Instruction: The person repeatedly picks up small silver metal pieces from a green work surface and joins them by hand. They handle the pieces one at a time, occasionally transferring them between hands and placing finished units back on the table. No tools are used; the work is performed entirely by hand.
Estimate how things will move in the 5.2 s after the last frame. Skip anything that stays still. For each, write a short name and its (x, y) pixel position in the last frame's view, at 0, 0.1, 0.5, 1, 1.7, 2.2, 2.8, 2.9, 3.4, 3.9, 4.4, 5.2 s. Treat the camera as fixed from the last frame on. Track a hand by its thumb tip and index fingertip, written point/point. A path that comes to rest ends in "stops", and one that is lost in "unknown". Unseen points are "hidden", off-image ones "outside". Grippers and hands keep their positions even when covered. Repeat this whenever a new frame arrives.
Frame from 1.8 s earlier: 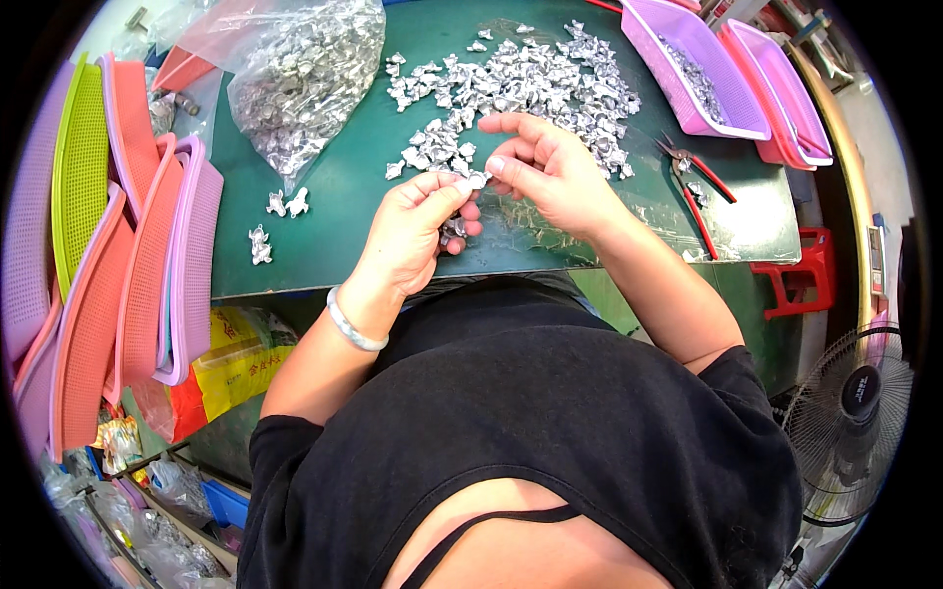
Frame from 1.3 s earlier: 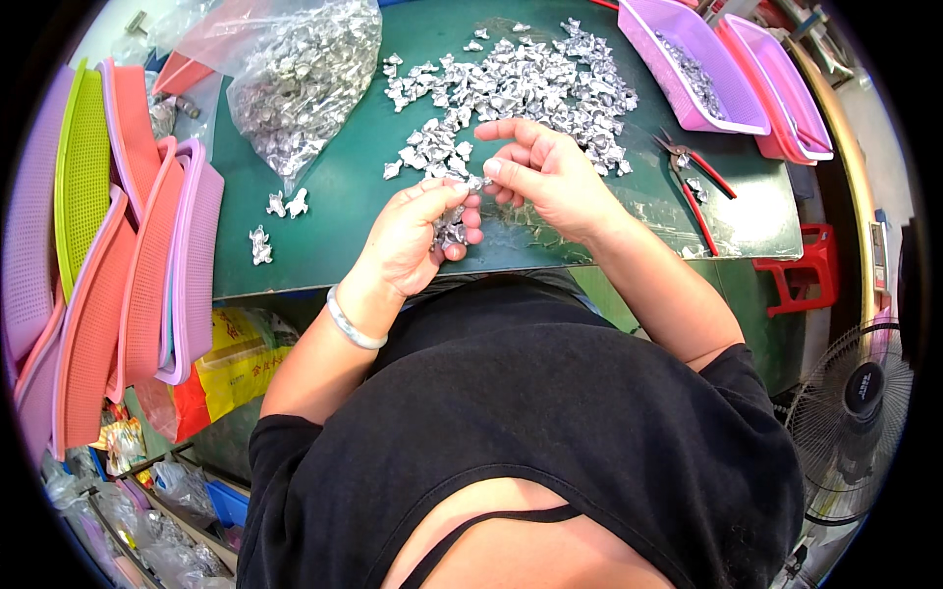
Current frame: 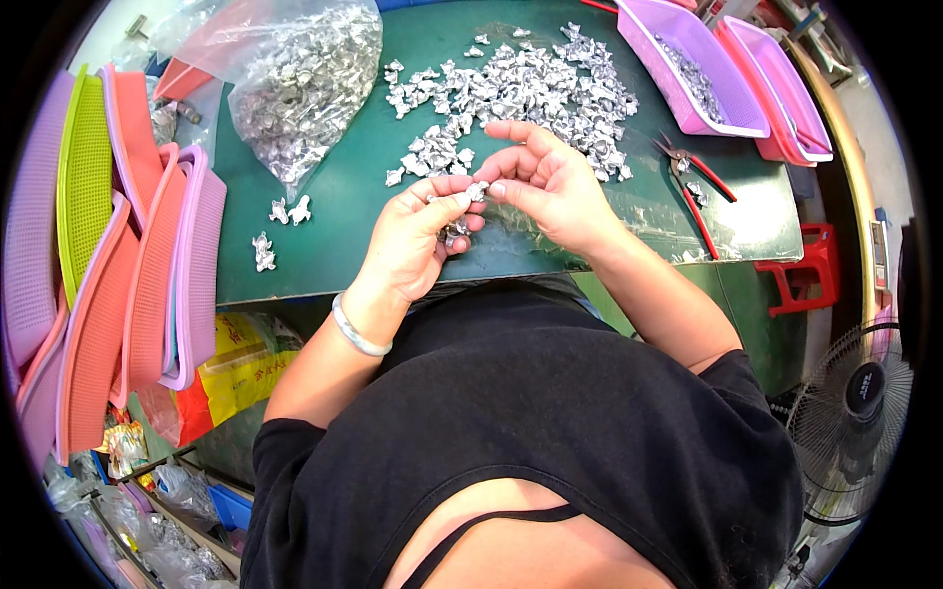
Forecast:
clear plastic bag of metal pieces: (301, 85) (301, 85) (301, 85) (301, 85) (296, 65) (303, 92) stops
bunch of silver metal pieces: (455, 231) (454, 232) (447, 227) (339, 85) hidden hidden hidden hidden hidden hidden hidden hidden
small silver metal piece: hidden hidden hidden hidden hidden hidden (457, 173) (449, 176) (424, 174) (420, 204) hidden hidden
left hand: (464, 196)/(472, 182) (464, 196)/(472, 182) (452, 190)/(465, 183) (346, 39)/(367, 33) outside outside (445, 173)/(455, 185) (442, 168)/(453, 187) (422, 171)/(437, 189) (414, 193)/(422, 181) (444, 179)/(447, 183) (440, 178)/(446, 185)
right hand: (495, 186)/(488, 132) (497, 186)/(486, 132) (496, 190)/(482, 133) (517, 163)/(509, 124) (511, 164)/(501, 131) (469, 161)/(444, 139) (475, 165)/(457, 122) (468, 172)/(449, 125) (473, 184)/(450, 145) (479, 175)/(453, 143) (467, 173)/(449, 148) (468, 172)/(453, 141)

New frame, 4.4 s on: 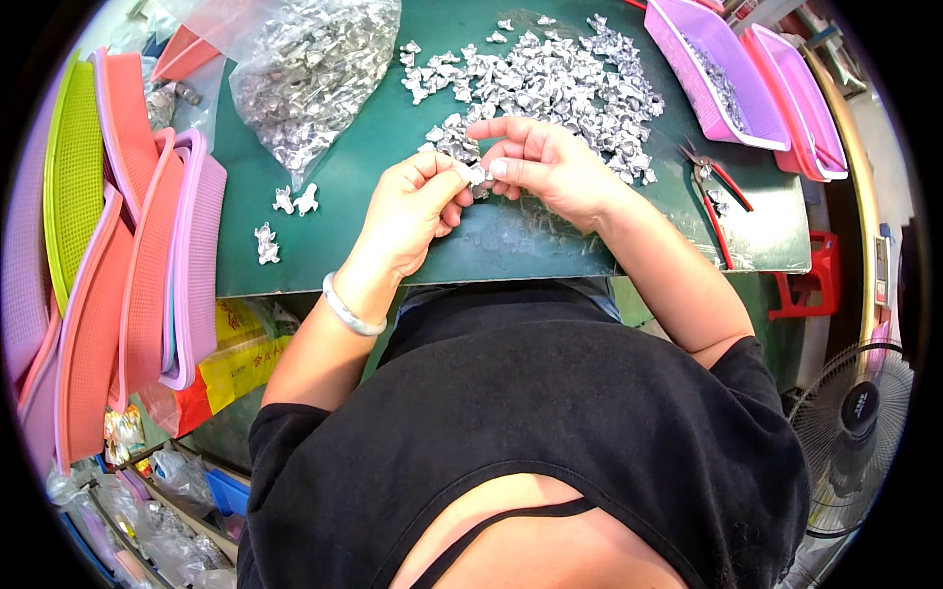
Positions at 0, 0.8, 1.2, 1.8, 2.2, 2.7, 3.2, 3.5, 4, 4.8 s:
bunch of silver metal pieces: hidden hidden (445, 217) (427, 220) (419, 219) (409, 218) (399, 216) (392, 224) (410, 235) (416, 232)
small silver metal piece: hidden hidden hidden (475, 188) (471, 195) (437, 177) hidden hidden hidden hidden
left hand: (465, 172)/(468, 177) (461, 172)/(466, 180) (450, 168)/(460, 175) (440, 181)/(447, 181) (458, 188)/(460, 188) (439, 173)/(443, 193) (386, 182)/(396, 184) (393, 187)/(405, 186) (422, 190)/(432, 208) (436, 195)/(439, 194)
right hand: (490, 168)/(470, 140) (493, 167)/(476, 132) (485, 178)/(469, 126) (488, 195)/(469, 154) (488, 192)/(463, 146) (487, 181)/(468, 142) (470, 193)/(435, 151) (459, 189)/(427, 157) (464, 194)/(434, 142) (481, 187)/(458, 136)

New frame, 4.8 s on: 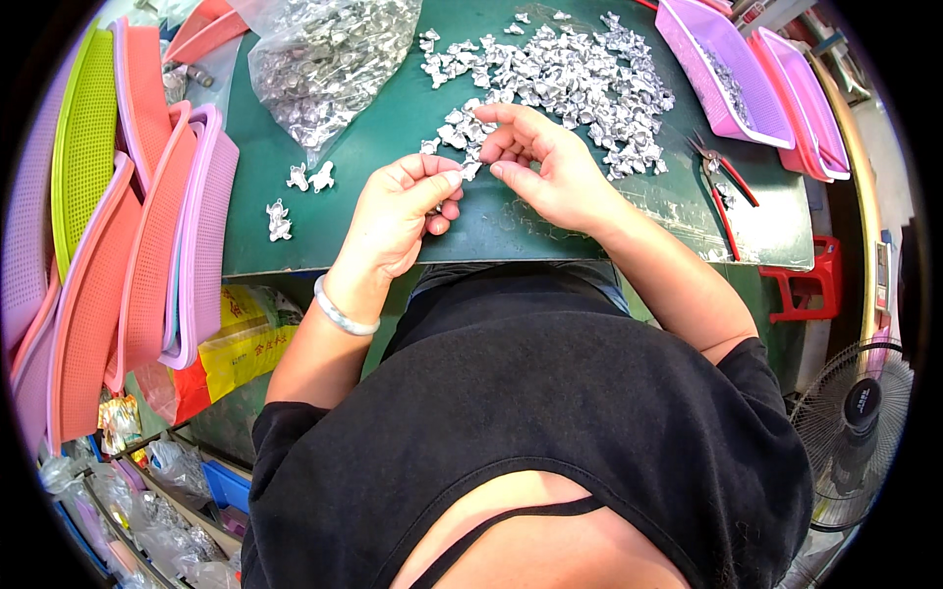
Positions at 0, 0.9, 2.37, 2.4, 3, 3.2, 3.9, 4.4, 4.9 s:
bunch of silver metal pieces: (433, 211) (421, 198) (430, 203) (430, 203) (421, 191) (423, 191) (432, 196) (433, 201) (421, 197)
small silver metal piece: hidden hidden (461, 167) (461, 167) (428, 171) hidden hidden hidden hidden
small silver metal piece: hidden hidden hidden hidden hidden hidden (469, 155) (471, 161) (442, 158)
left hand: (455, 174)/(457, 173) (430, 165)/(440, 164) (441, 164)/(447, 179) (441, 164)/(446, 178) (414, 160)/(433, 156) (415, 153)/(433, 156) (451, 156)/(455, 169) (455, 161)/(457, 166) (430, 161)/(438, 157)
right hand: (499, 168)/(479, 117) (479, 164)/(467, 133) (487, 175)/(475, 117) (487, 175)/(474, 117) (503, 154)/(484, 104) (490, 150)/(470, 107) (496, 161)/(486, 110) stops

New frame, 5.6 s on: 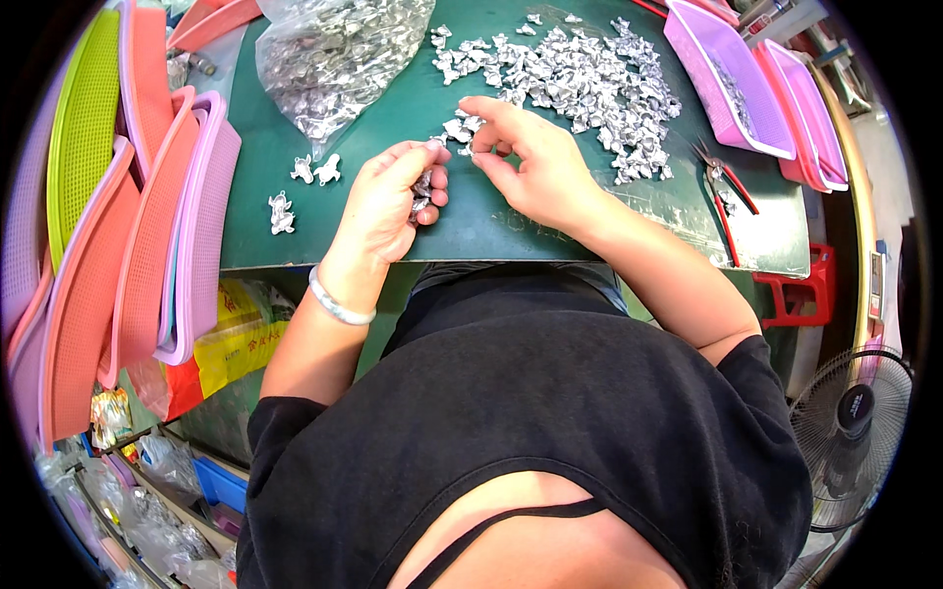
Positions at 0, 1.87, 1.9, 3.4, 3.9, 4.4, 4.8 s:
small silver metal piece: hidden hidden hidden (473, 154) (443, 175) hidden hidden
small silver metal piece: hidden hidden hidden hidden hidden (488, 137) (525, 132)
left hand: (431, 143)/(442, 161) (422, 146)/(438, 147) (422, 146)/(438, 148) (454, 156)/(460, 151) (440, 148)/(452, 150) stops
right hand: (485, 158)/(468, 108) (486, 137)/(468, 95) (485, 135)/(466, 95) (521, 136)/(510, 93) (502, 135)/(489, 91) (509, 144)/(500, 96) (543, 142)/(538, 95)

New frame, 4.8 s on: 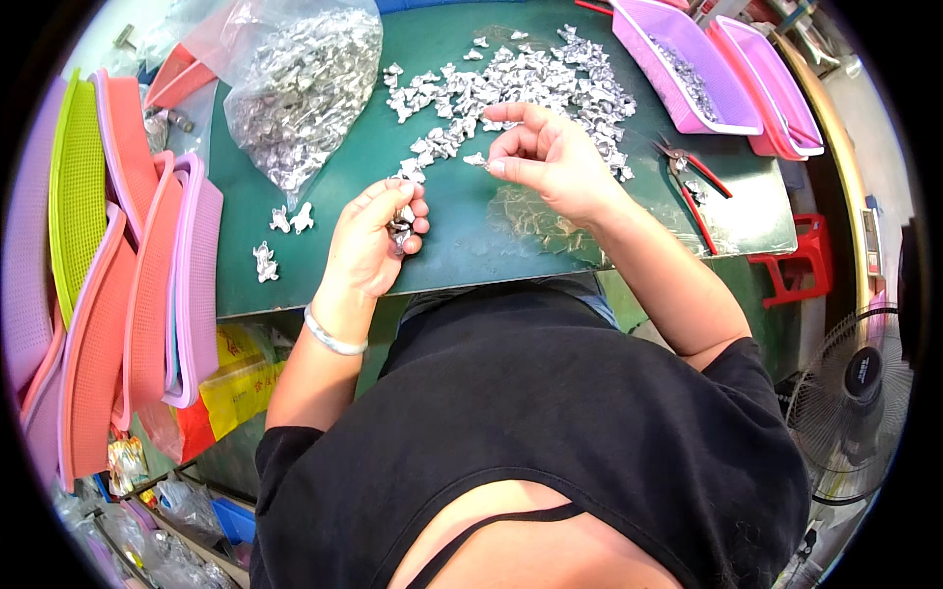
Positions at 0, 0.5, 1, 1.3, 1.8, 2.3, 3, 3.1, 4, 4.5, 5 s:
clear plastic bag of metal pieces: (298, 91) (298, 91) (298, 91) (298, 91) (298, 91) (291, 62) (298, 53) stops
bunch of silver metal pieces: (401, 228) (402, 229) (405, 233) (407, 233) (312, 127) outside hidden hidden hidden hidden hidden
small silver metal piece: (476, 159) (506, 142) (505, 168) hidden hidden hidden hidden hidden hidden hidden hidden
left hand: (405, 187)/(415, 191) (405, 189)/(416, 195) (410, 197)/(420, 198) (411, 198)/(421, 199) (328, 74)/(339, 69) outside (477, 174)/(458, 164) (500, 171)/(481, 163) (529, 97)/(536, 113) (515, 94)/(524, 111) (515, 97)/(522, 108)
right hand: (493, 166)/(486, 121) (527, 150)/(518, 106) (522, 174)/(507, 138) outside (542, 67)/(538, 49) (561, 85)/(558, 64) (559, 110)/(550, 82) (564, 106)/(553, 80) (556, 87)/(547, 69) stops

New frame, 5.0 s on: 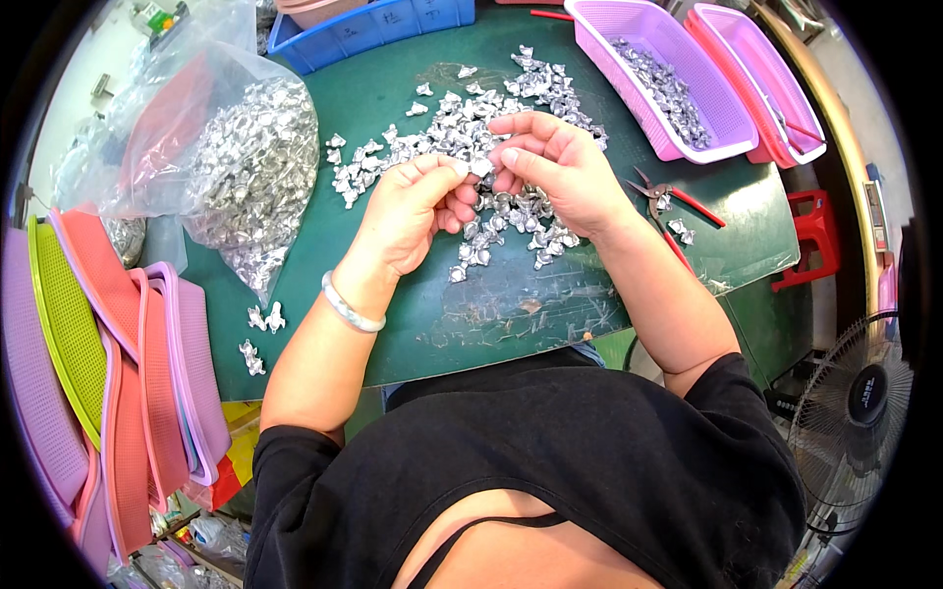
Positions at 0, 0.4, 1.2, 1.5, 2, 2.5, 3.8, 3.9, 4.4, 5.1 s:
small silver metal piece: hidden hidden hidden hidden (478, 161) (475, 167) (471, 161) (472, 166) (471, 166) (453, 176)
left hand: (459, 167)/(470, 178) (452, 169)/(465, 163) (458, 172)/(467, 171) (457, 172)/(466, 172) (455, 167)/(465, 177) (458, 170)/(467, 170) (454, 161)/(468, 183) (457, 165)/(467, 180) (460, 169)/(464, 166) (433, 159)/(448, 161)
right hand: (509, 155)/(493, 131) (522, 138)/(514, 112) (518, 156)/(498, 132) (509, 157)/(488, 130) (498, 156)/(486, 118) (506, 156)/(486, 127) (496, 176)/(474, 138) (493, 180)/(471, 142) (489, 170)/(479, 122) (504, 177)/(483, 146)

